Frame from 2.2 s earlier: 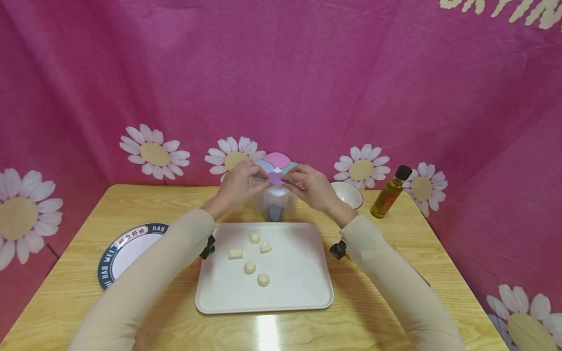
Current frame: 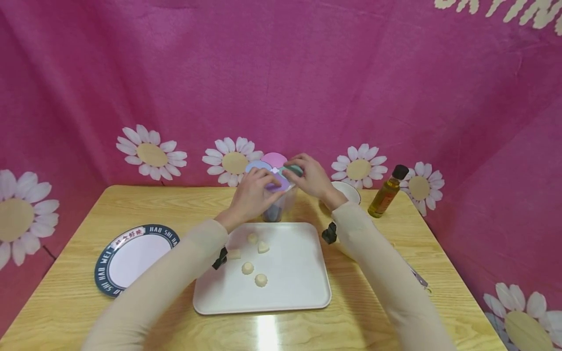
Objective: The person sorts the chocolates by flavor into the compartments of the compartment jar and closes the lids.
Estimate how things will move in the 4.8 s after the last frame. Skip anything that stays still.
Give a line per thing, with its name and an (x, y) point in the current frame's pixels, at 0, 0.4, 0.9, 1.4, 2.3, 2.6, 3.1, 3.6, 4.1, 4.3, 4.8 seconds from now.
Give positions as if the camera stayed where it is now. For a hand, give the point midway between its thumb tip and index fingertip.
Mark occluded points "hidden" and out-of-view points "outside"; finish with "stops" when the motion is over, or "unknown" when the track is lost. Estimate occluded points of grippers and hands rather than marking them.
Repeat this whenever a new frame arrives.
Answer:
clear compartment jar with pastel lids: (275, 188) (275, 188) (273, 189) (266, 190) (260, 189) stops
left hand: (286, 190) (280, 190) (264, 185) (251, 176) (253, 187) (256, 190) (259, 190) (259, 190) (259, 184) (258, 181) (257, 173)
right hand: (287, 169) (289, 173) (289, 180) (279, 188) (274, 190) (268, 190) (267, 189) (267, 189) (268, 184) (269, 182) (272, 174)

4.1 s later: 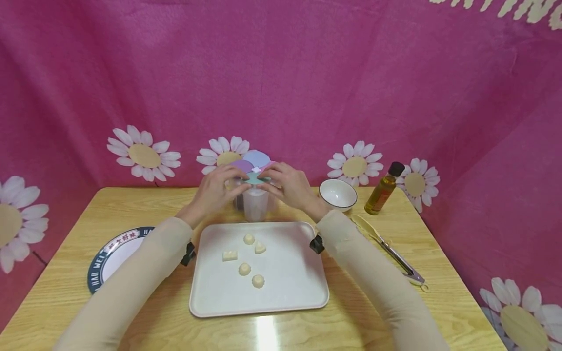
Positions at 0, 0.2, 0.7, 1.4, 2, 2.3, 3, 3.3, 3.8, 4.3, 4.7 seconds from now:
yellow-tipped metal tongs: (387, 249) (387, 249) (387, 249) (387, 249) (387, 249) (387, 249) (378, 254) (377, 253) (377, 253) (375, 245) (359, 248)
left hand: (254, 184) (253, 180) (252, 173) stops
right hand: (263, 184) (265, 181) (267, 173) (278, 175) (338, 216) (360, 239) (386, 254) (384, 259) (384, 256) (387, 247) (371, 248)

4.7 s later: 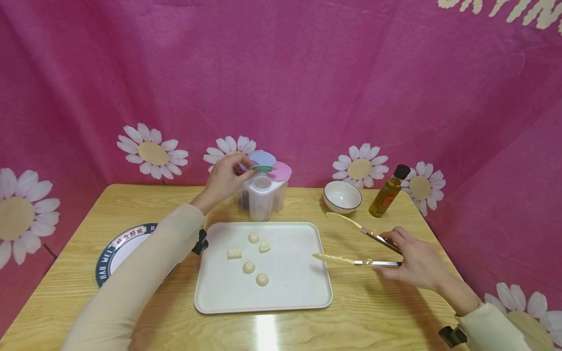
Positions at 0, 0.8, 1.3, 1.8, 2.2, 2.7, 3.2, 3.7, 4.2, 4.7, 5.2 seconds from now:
yellow-tipped metal tongs: (365, 248) (321, 249) (306, 248) (299, 247) (301, 249) (308, 232) (310, 201) (302, 190) (306, 194) (310, 217) (299, 237)
heart-shaped white chocolate: (264, 247) (264, 247) (264, 247) (265, 246) (265, 246) (267, 225) (269, 191) (264, 180) (258, 214) stops
right hand: (376, 250) (335, 248) (320, 248) (314, 247) (315, 248) (322, 233) (324, 206) (317, 196) (320, 199) (325, 219) (313, 237)

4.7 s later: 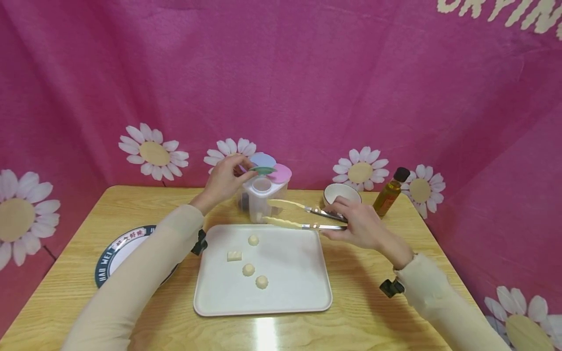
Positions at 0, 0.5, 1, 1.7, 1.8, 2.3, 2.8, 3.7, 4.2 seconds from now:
yellow-tipped metal tongs: (310, 218) (298, 238) (292, 239) (290, 241) (290, 241) (299, 222) (306, 196) (306, 193) (317, 216)
round white chocolate: (253, 240) (253, 240) (253, 240) (253, 240) (253, 240) (257, 216) (264, 186) (261, 219) (261, 219)
right hand: (324, 221) (313, 239) (306, 239) (304, 241) (304, 241) (316, 226) (322, 201) (322, 199) (333, 219)

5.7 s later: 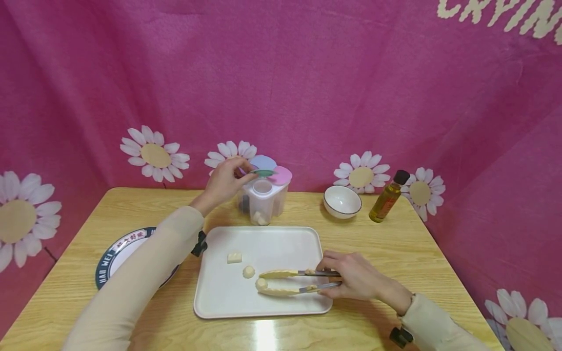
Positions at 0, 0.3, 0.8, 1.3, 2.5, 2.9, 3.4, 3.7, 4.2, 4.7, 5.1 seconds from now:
yellow-tipped metal tongs: (304, 282) (304, 282) (308, 253) (310, 212) (308, 193) (313, 211) (300, 249) (292, 262) (288, 268) (290, 267) (303, 242)
round white chocolate: (262, 284) (262, 283) (264, 251) (266, 205) hidden hidden hidden hidden hidden hidden hidden
round white chocolate: (249, 272) (249, 272) (249, 272) (249, 272) (249, 272) (249, 272) (249, 272) (249, 272) (249, 272) (250, 269) (263, 239)
right hand: (320, 279) (319, 279) (324, 253) (326, 216) (323, 199) (328, 214) (316, 249) (308, 260) (304, 265) (305, 264) (319, 243)

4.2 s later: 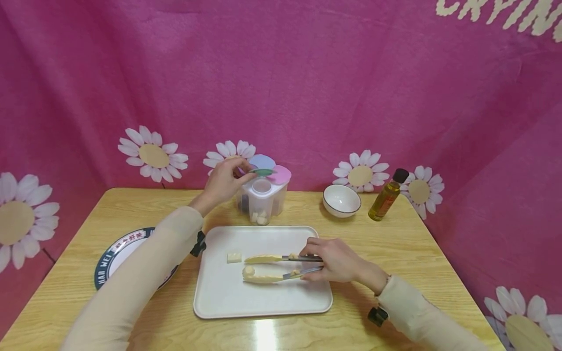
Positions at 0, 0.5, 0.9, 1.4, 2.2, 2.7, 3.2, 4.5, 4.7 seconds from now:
yellow-tipped metal tongs: (288, 267) (289, 266) (302, 242) (308, 209) (303, 191) (309, 200) (302, 227) (275, 252) (275, 252)
round white chocolate: (249, 271) (250, 269) (263, 239) (267, 202) (265, 182) hidden hidden hidden hidden
right hand: (303, 265) (305, 263) (319, 243) (324, 214) (319, 197) (324, 206) (317, 229) (292, 250) (291, 250)

